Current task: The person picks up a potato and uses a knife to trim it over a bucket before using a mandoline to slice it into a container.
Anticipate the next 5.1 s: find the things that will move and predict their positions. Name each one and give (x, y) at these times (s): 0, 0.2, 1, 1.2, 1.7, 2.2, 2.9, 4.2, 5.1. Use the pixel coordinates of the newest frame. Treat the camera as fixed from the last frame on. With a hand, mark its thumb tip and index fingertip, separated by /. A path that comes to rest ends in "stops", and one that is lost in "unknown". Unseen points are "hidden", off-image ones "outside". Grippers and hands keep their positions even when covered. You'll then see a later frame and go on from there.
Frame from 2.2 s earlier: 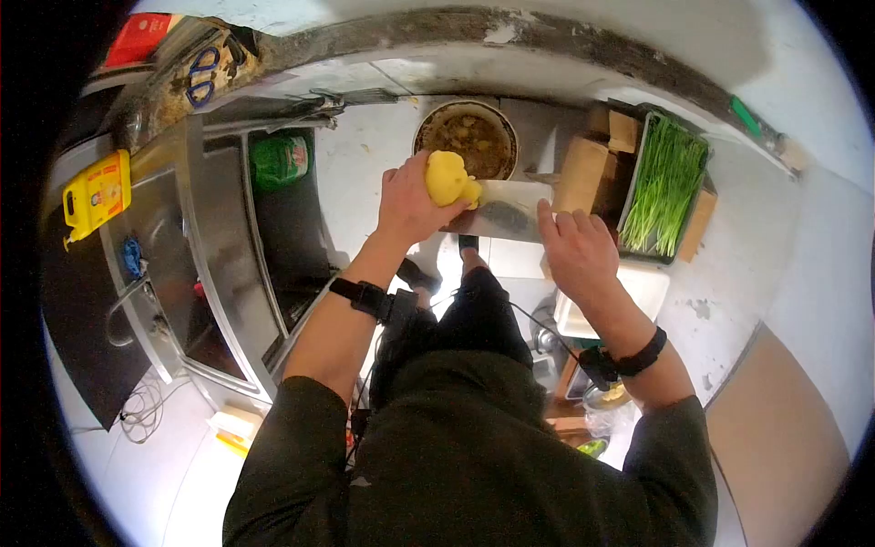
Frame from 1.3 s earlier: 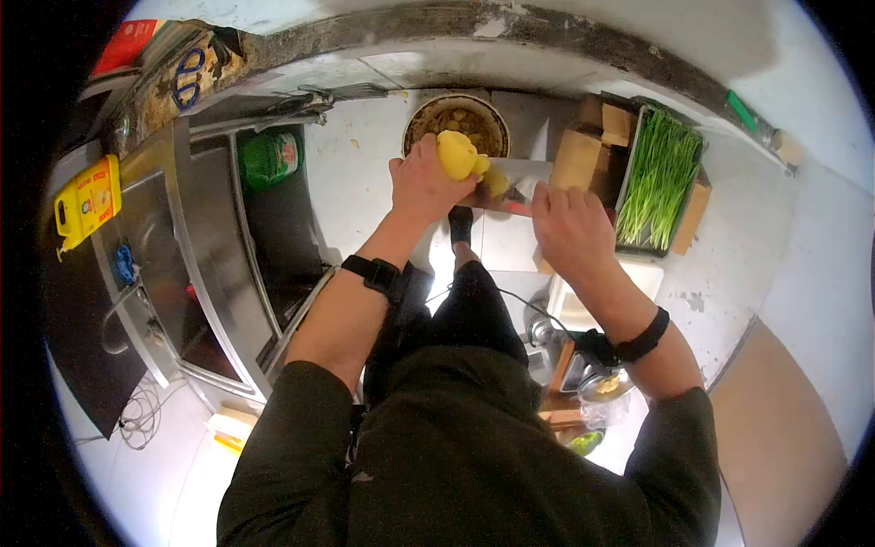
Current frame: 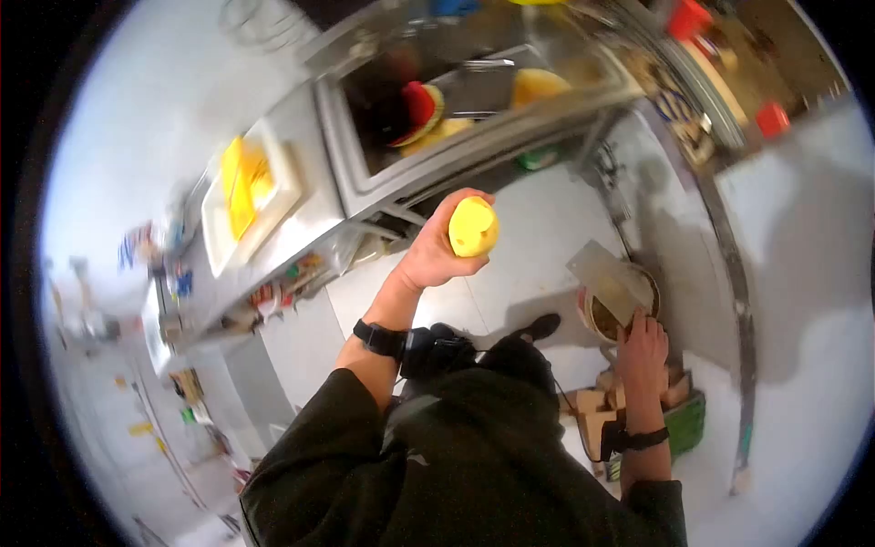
peeled yellow potato: (473, 227) (307, 267) (192, 370) (186, 363) (181, 308) (225, 189) (216, 203) (209, 167) (215, 168)
cleaver with red handle: (615, 290) (496, 244) (218, 298) (226, 278) (221, 256) stops
left hand: (484, 259)/(483, 194) (324, 286)/(300, 234) (190, 371)/(181, 371) (187, 362)/(179, 365) (174, 312)/(167, 301) (220, 223)/(217, 215) (231, 221)/(239, 220) stops
right hand: (626, 327)/(641, 302) (517, 289)/(528, 257) (223, 307)/(217, 304) (228, 294)/(223, 288) (185, 296)/(193, 296) (216, 179)/(227, 159) (212, 208)/(210, 179) (206, 175)/(207, 149) (208, 175)/(214, 150)

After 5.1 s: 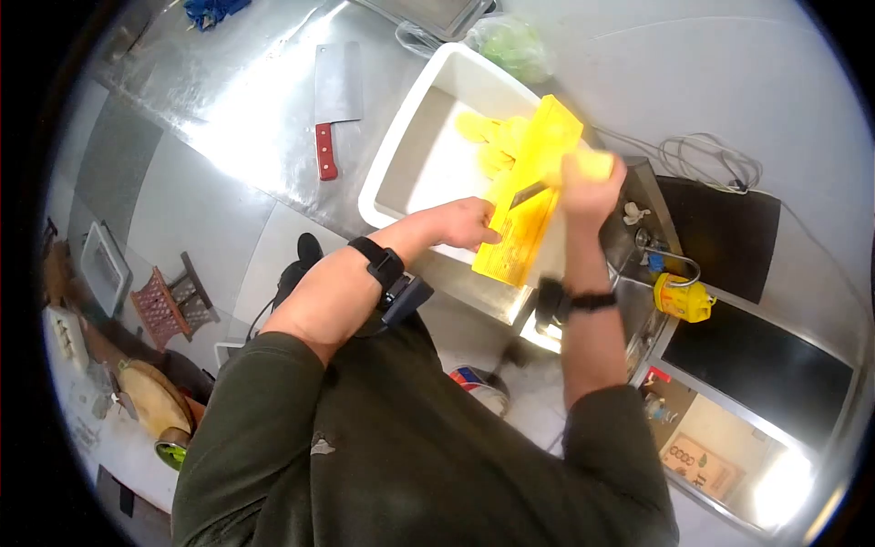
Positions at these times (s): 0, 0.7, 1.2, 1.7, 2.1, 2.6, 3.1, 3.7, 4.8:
peeled yellow potato: (577, 167) (570, 188) (572, 176) (571, 171) (575, 152) (578, 151) (577, 159) (579, 153) (563, 188)
right hand: (569, 153)/(602, 151) (563, 175)/(601, 170) (568, 160)/(603, 155) (563, 159)/(603, 156) (571, 135)/(601, 135) (573, 135)/(602, 138) (568, 143)/(601, 141) (572, 148)/(606, 150) (555, 179)/(587, 172)

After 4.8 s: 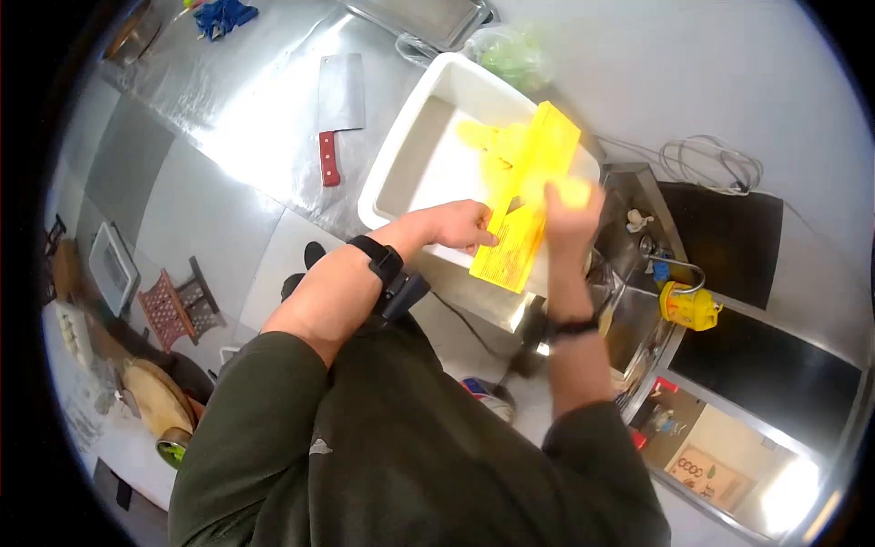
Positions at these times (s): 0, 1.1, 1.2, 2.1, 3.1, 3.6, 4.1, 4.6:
peeled yellow potato: (558, 191) (548, 207) (536, 244) (528, 235) (556, 152) (550, 172) (547, 188) (541, 195)
right hand: (550, 182)/(583, 175) (547, 192)/(573, 192) (532, 227)/(563, 224) (522, 249)/(550, 215) (543, 141)/(569, 132) (549, 151)/(564, 152) (543, 167)/(556, 171) (542, 175)/(555, 180)

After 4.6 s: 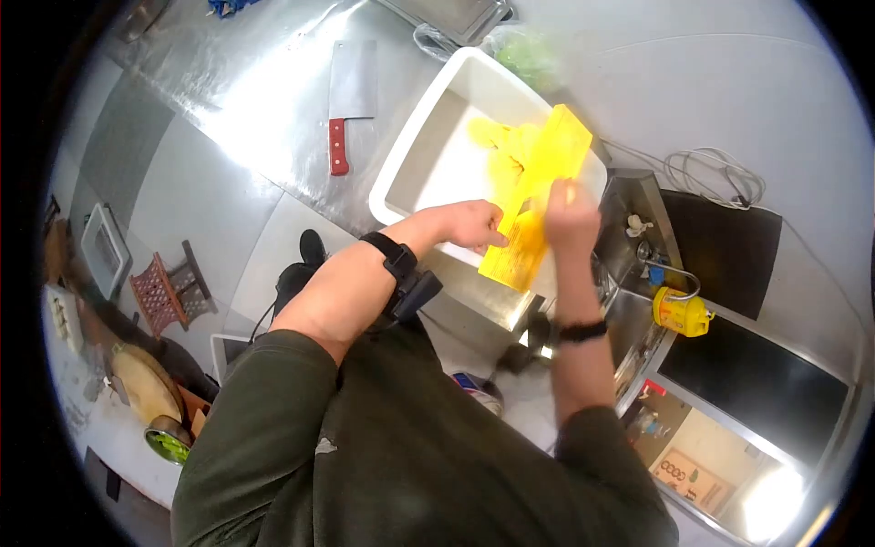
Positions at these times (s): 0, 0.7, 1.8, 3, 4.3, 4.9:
peeled yellow potato: (554, 198) (574, 150) (562, 181) (527, 249) (574, 153) (563, 179)
right hand: (557, 179)/(567, 184) (582, 142)/(583, 153) (573, 162)/(574, 173) (547, 221)/(548, 229) (583, 138)/(583, 153) (572, 161)/(574, 172)

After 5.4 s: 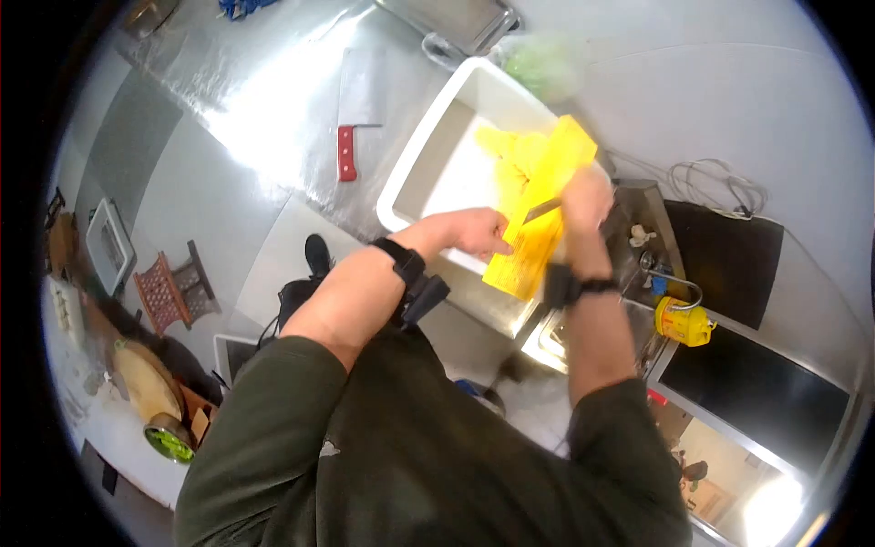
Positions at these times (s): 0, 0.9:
peeled yellow potato: (571, 186) (547, 227)
right hand: (574, 169)/(578, 183) (547, 221)/(573, 212)

